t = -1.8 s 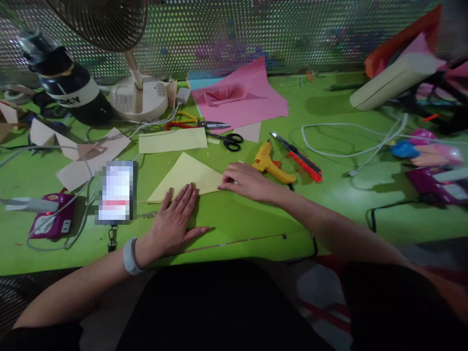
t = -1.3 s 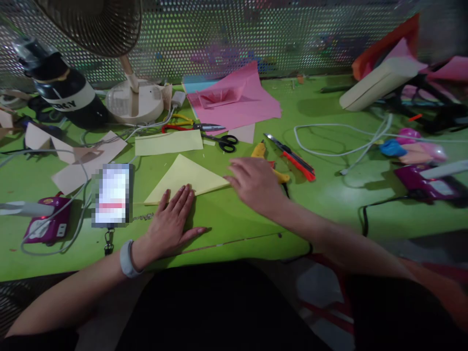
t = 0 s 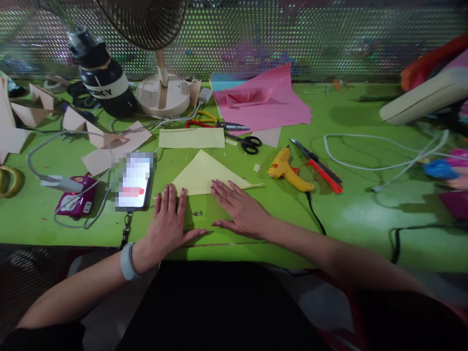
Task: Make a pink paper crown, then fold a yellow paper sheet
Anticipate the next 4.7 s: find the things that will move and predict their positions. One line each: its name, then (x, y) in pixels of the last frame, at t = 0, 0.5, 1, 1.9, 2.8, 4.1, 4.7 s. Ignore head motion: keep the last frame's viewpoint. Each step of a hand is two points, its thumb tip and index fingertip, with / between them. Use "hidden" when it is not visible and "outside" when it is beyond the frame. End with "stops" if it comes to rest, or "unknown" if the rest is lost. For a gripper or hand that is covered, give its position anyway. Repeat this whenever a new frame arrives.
yellow paper folded into a triangle: (203, 175) (204, 176) (213, 171) (216, 171) (220, 170) (216, 171) (214, 174)
yellow hot glue gun: (285, 170) (285, 170) (288, 166) (304, 165) stops
left hand: (207, 232)/(186, 188) (203, 231)/(186, 186) (203, 223)/(190, 182) (211, 188)/(206, 184) (216, 189)/(205, 184) (218, 191)/(204, 187) (185, 192)/(167, 193)
right hand: (212, 226)/(209, 188) (236, 216)/(237, 180) (255, 194)/(252, 167) (218, 189)/(223, 185) (246, 189)/(256, 187) (224, 192)/(236, 191) (224, 193)/(236, 192)

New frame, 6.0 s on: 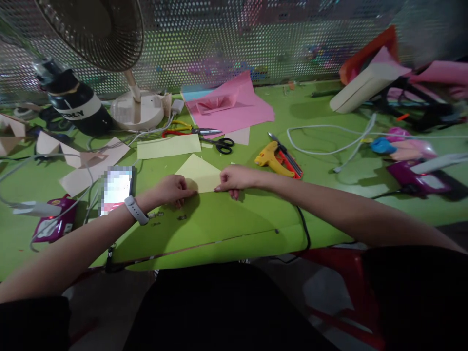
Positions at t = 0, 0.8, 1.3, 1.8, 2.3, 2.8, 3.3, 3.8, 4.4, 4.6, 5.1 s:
left hand: (197, 194)/(186, 193) (198, 194)/(188, 194) (176, 200)/(157, 206) (153, 203)/(133, 210) (145, 202)/(127, 205) (176, 202)/(181, 199) (174, 196)/(181, 194) (178, 188)/(175, 190) (197, 199)/(199, 180) (208, 209)/(201, 176) (208, 209)/(205, 175)
right hand: (211, 195)/(224, 190) (211, 190)/(225, 188) (205, 194)/(218, 193) (204, 195)/(216, 194) (204, 195)/(216, 194) (224, 187)/(216, 193) (222, 185)/(216, 189) (215, 183)/(217, 184) (214, 183)/(218, 184) (217, 183)/(219, 184) (219, 182)/(223, 184)

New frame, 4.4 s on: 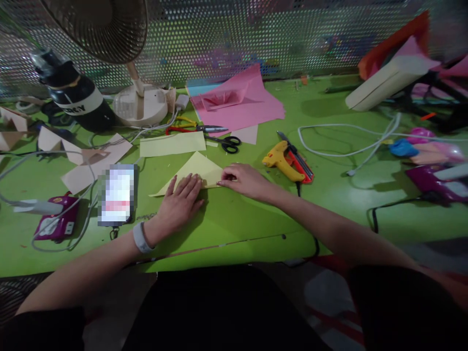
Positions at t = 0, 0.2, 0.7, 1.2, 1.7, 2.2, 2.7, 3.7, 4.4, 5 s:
left hand: (200, 200)/(202, 180) (212, 211)/(205, 176) (211, 211)/(209, 176) unknown
right hand: (219, 183)/(223, 185) (221, 183)/(223, 185) (224, 182)/(227, 185) (213, 183)/(218, 186) (230, 182)/(234, 184) (226, 188)/(224, 190) (232, 192)/(225, 195) (225, 192)/(226, 193) (223, 189)/(226, 191) (221, 189)/(225, 191)

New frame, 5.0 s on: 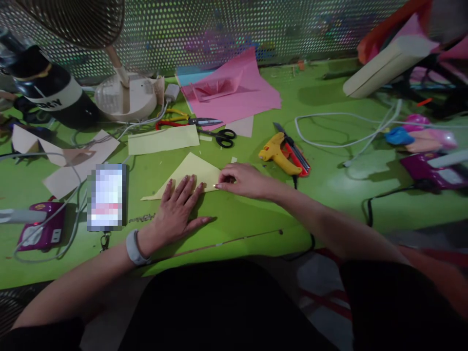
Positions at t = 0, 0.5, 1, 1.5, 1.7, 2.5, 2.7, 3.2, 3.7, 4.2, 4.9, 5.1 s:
left hand: (209, 220)/(206, 183) (209, 220)/(207, 184) (209, 220)/(206, 184) (210, 219)/(209, 185) (211, 218)/(210, 184) (213, 220)/(214, 184) (214, 220)/(213, 184) (223, 217)/(215, 181) (223, 218)/(218, 182) (226, 218)/(217, 181) (233, 219)/(230, 181) (233, 218)/(230, 182)
right hand: (216, 187)/(220, 189) (229, 184)/(233, 186) (238, 176)/(241, 179) (232, 182)/(237, 184) (235, 182)/(240, 184) (239, 185)/(241, 185) (239, 185)/(241, 186) (238, 185)/(241, 184) (238, 185)/(240, 185) stops

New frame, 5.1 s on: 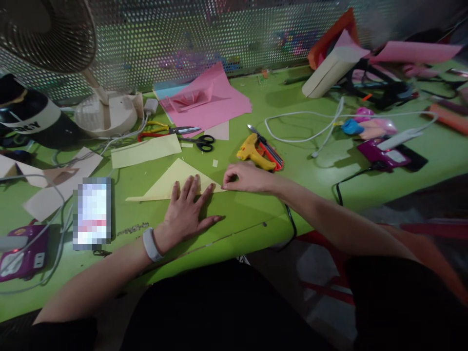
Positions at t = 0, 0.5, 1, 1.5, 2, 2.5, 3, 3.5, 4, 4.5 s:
left hand: (220, 219)/(214, 185) (220, 219)/(213, 185) (218, 219)/(212, 188) (169, 197)/(166, 200) (146, 202)/(143, 206) (140, 204)/(138, 206) (135, 209)/(142, 203) (133, 211)/(144, 203) (133, 211)/(142, 207) (156, 204)/(137, 218)
right hand: (223, 187)/(226, 189) (233, 187)/(235, 188) (196, 212)/(196, 175) (195, 216)/(192, 183) unknown

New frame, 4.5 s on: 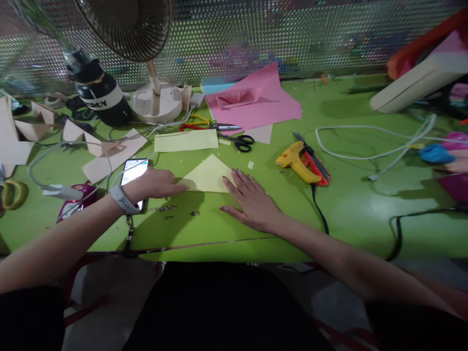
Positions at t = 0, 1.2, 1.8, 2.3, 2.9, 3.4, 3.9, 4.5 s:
left hand: (187, 188)/(167, 196) (184, 189)/(157, 201) (165, 188)/(146, 201) (217, 215)/(208, 180) (207, 222)/(201, 184) (209, 225)/(203, 185) (207, 222)/(203, 183) (205, 220)/(204, 181)
right hand: (221, 208)/(223, 177) (232, 210)/(237, 175) (243, 212)/(246, 179) (239, 206)/(241, 172) (210, 212)/(206, 182) (198, 197)/(207, 197) (213, 197)/(229, 190) (228, 188)/(241, 188)

